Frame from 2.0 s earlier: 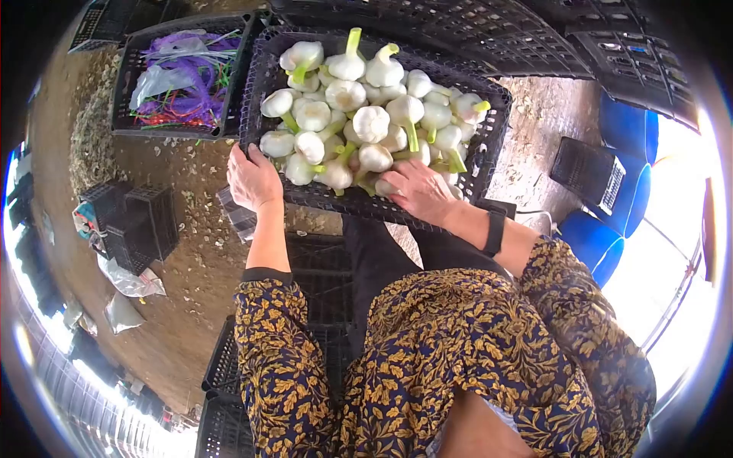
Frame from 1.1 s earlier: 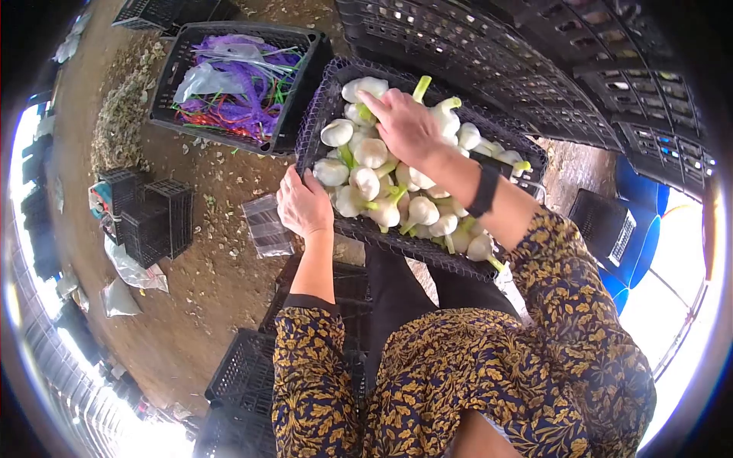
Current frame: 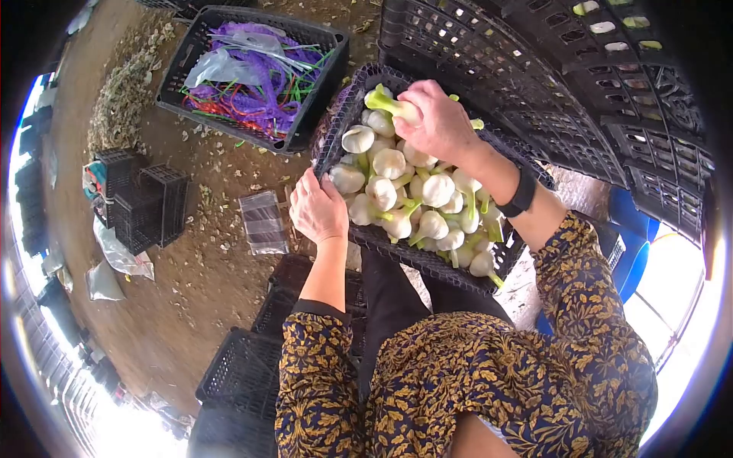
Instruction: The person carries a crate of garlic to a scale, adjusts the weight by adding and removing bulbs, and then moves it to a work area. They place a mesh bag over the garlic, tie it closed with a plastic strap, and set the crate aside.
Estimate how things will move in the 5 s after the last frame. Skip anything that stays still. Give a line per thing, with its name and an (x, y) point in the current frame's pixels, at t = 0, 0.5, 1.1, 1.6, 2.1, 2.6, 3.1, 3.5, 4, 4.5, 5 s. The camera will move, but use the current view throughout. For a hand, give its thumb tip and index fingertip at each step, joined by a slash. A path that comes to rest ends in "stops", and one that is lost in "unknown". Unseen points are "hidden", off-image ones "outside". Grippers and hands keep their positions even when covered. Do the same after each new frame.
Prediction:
garlic bulb with green stem: (408, 112) (392, 129) stops
garlic bulb with green stem: (463, 138) (463, 138) (467, 139) (490, 158) (508, 173) stops
garlic bulb with green stem: hidden hidden hidden hidden hidden hidden (468, 255) (484, 233) (511, 250) (441, 242) (441, 242)
left hand: (325, 176)/(310, 171) (325, 175)/(310, 170) (326, 175)/(310, 170) (326, 175)/(308, 170) (326, 174)/(306, 170) (330, 175)/(304, 164) (454, 246)/(468, 229) (460, 250)/(467, 224) (461, 261)/(449, 257) (394, 234)/(390, 210) (370, 196)/(351, 174)
right hand: (396, 122)/(402, 100) (394, 141)/(396, 134) (485, 126)/(485, 130) (499, 186)/(508, 161) (473, 263)/(477, 253) (480, 252)/(480, 240) (489, 263)/(493, 257) (507, 245)/(509, 243) (535, 235)/(530, 231) (464, 259)/(473, 235) (480, 207)/(468, 192)

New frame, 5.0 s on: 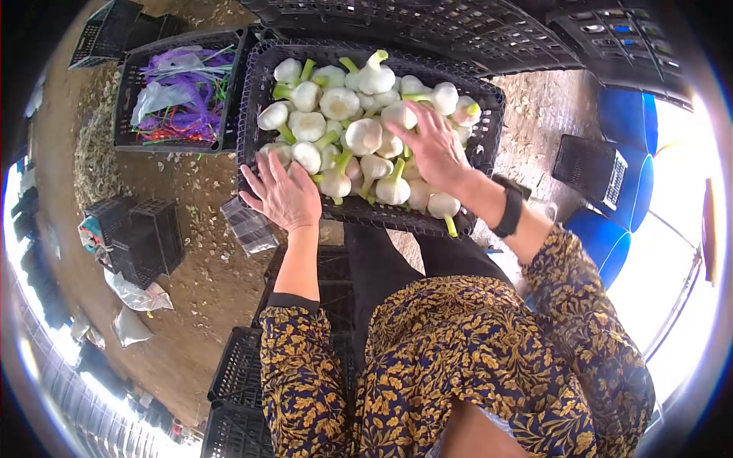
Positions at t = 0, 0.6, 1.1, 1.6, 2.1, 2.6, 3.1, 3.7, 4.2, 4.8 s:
garlic bulb with green stem: (364, 136) (364, 136) (349, 133) (356, 128) stops
garlic bulb with green stem: (399, 116) (399, 116) (399, 116) (399, 116) (425, 131) (469, 161) (479, 188) (450, 197) hidden hidden
garlic bulb with green stem: hidden hidden hidden hidden hidden (394, 141) (403, 150) (400, 147) (358, 158) (365, 182)
left hand: (293, 164)/(270, 149) (293, 167)/(274, 153) (287, 169)/(270, 154) (290, 173)/(273, 153) (288, 172)/(273, 153) (372, 174)/(373, 143) (404, 156)/(397, 145) (410, 156)/(404, 138) (361, 161)/(345, 147) (361, 188)/(347, 171)
right hand: (418, 141)/(398, 129) (374, 152)/(347, 115) (336, 141)/(334, 112) (414, 144)/(405, 122) (403, 137)/(409, 131) (463, 139)/(471, 150) (469, 168)/(472, 167) (440, 176)/(440, 166) (425, 175)/(428, 165) (412, 142)/(405, 134)

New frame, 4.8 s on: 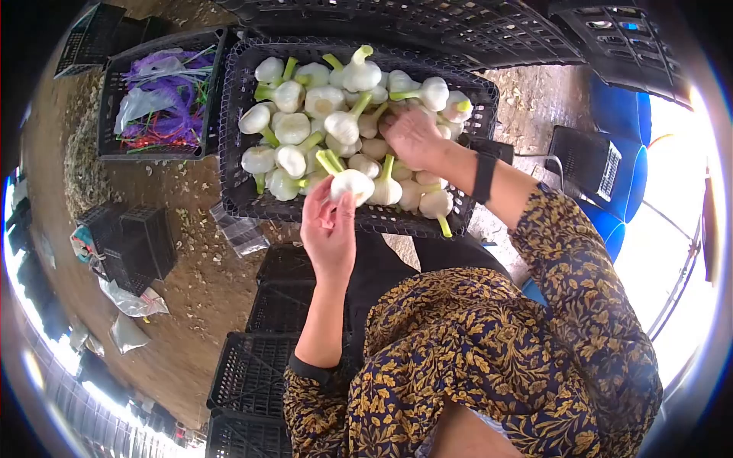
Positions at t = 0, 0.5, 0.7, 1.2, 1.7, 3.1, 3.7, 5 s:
garlic bulb with green stem: (361, 74) (361, 74) (361, 74) (361, 74) (361, 74) (361, 74) (356, 79) (344, 74)
garlic bulb with green stem: (352, 187) (377, 151) (391, 139) (397, 151) stops
left hand: (348, 194)/(332, 177) (382, 164)/(371, 137) (395, 150)/(392, 128) (333, 166)/(311, 141) (260, 180)/(233, 177) stops
right hand: (401, 141)/(393, 132) (409, 150)/(399, 138) (420, 164)/(416, 141) (412, 151)/(411, 124) (392, 144)/(382, 116) (374, 89)/(384, 64) (348, 91)/(348, 56) (430, 120)/(432, 90)

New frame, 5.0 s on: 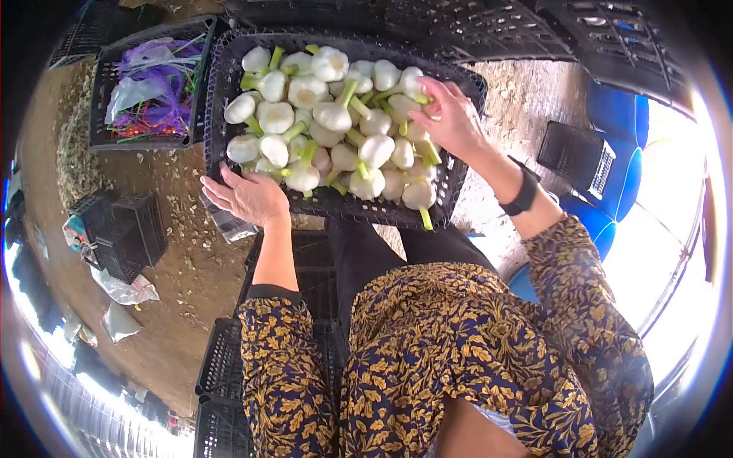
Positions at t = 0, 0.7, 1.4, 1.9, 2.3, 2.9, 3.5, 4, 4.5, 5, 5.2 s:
garlic bulb with green stem: (376, 150) (376, 150) (376, 150) (376, 150) (376, 150) (376, 150) (376, 150) (359, 128) hidden hidden hidden
garlic bulb with green stem: hidden hidden (404, 154) (488, 162) (490, 179) (441, 166) hidden hidden hidden hidden hidden
garlic bulb with green stem: hidden hidden hidden hidden (407, 171) (397, 176) (421, 157) (402, 151) hidden hidden hidden
left hand: (243, 174)/(221, 164) (242, 174)/(220, 166) (242, 174)/(220, 165) (412, 186)/(403, 167) (436, 179)/(416, 152) (408, 191)/(382, 158) (395, 169)/(372, 146) (377, 144)/(341, 116) (282, 160)/(255, 141) (273, 161)/(252, 138) (210, 147)/(179, 139)
right hand: (413, 112)/(417, 81) (429, 214)/(422, 212) (404, 169)/(401, 144) (487, 159)/(492, 145) (488, 179)/(494, 162) (439, 178)/(444, 152) (424, 176)/(423, 143) (411, 164)/(416, 119) (368, 111)/(386, 78) (352, 125)/(345, 86) (284, 105)/(270, 80)

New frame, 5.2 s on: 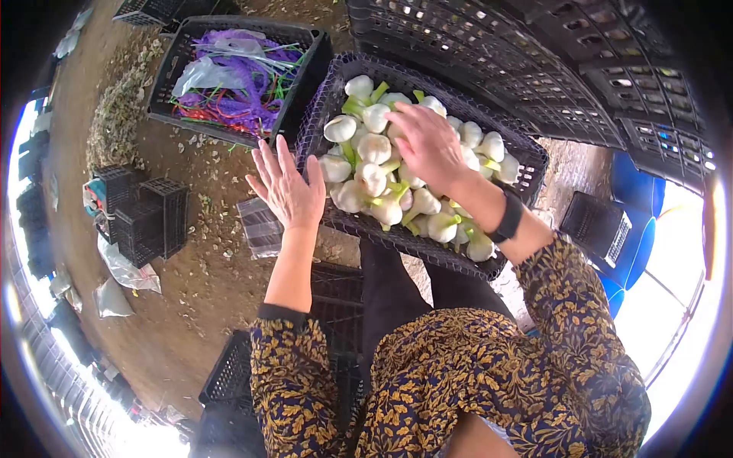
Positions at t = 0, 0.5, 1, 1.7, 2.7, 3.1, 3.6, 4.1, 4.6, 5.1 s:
black plastic crate of garlic: (421, 164) (414, 167) (415, 165) (420, 169) (421, 173) (418, 174) (419, 175) (419, 175) (419, 176) (419, 184)
purple mesh bag: (421, 164) (421, 164) (421, 164) (421, 164) (432, 187) (423, 181) (423, 178) (426, 175) (424, 177) (413, 171)
left hand: (309, 156)/(277, 137) (313, 156)/(289, 146) (302, 158)/(285, 147) (299, 154)/(282, 147) (301, 153)/(279, 146) (299, 154)/(280, 144) (299, 153)/(280, 143) (299, 154)/(280, 143) (301, 153)/(284, 143) (321, 78)/(327, 93)
right hand: (398, 139)/(392, 112) (364, 127)/(353, 113) (345, 143)/(334, 137) (528, 186)/(556, 166) (526, 270)/(521, 290) (575, 200)/(560, 197) (547, 160)/(546, 171) (566, 144)/(559, 152) (556, 178)/(558, 171) (541, 171)/(532, 180)

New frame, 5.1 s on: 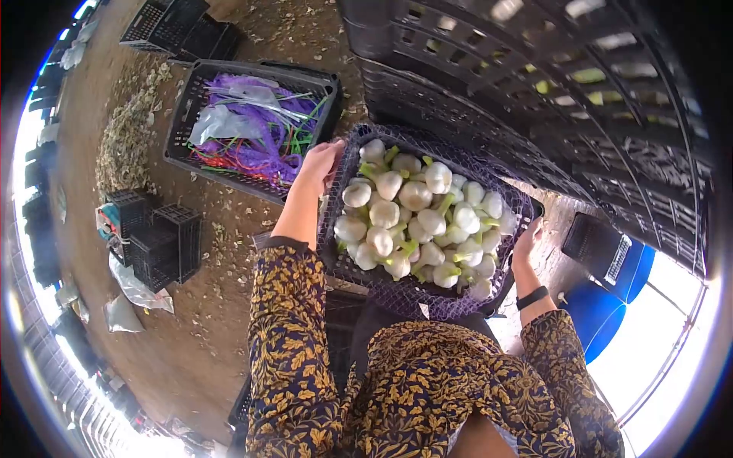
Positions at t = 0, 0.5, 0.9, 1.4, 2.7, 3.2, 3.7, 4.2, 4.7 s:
black plastic crate of garlic: (426, 221) (424, 222) (422, 219) (420, 215) (437, 222) (442, 223) (427, 214) (422, 218) (452, 258)
purple mesh bag: (421, 221) (412, 215) (408, 230) (409, 221) (424, 208) (424, 208) (424, 208) (424, 208) (430, 201)
red plastic strap: hidden hidden hidden hidden (244, 155) (214, 152) (274, 176) (400, 443) outside
left hand: (337, 139)/(343, 152) (305, 102)/(309, 109) (297, 210)/(295, 199) (289, 254)/(297, 256) (266, 162)/(262, 158) (199, 167)/(196, 163) (208, 272)/(213, 251) outside (388, 227)/(351, 206)
right hand: (538, 217)/(530, 222) (539, 218)/(536, 226) (537, 212)/(535, 221) (535, 210)/(532, 221) (536, 219)/(542, 227) (537, 220)/(548, 233) (531, 214)/(538, 224) (532, 212)/(536, 220) (433, 300)/(467, 253)

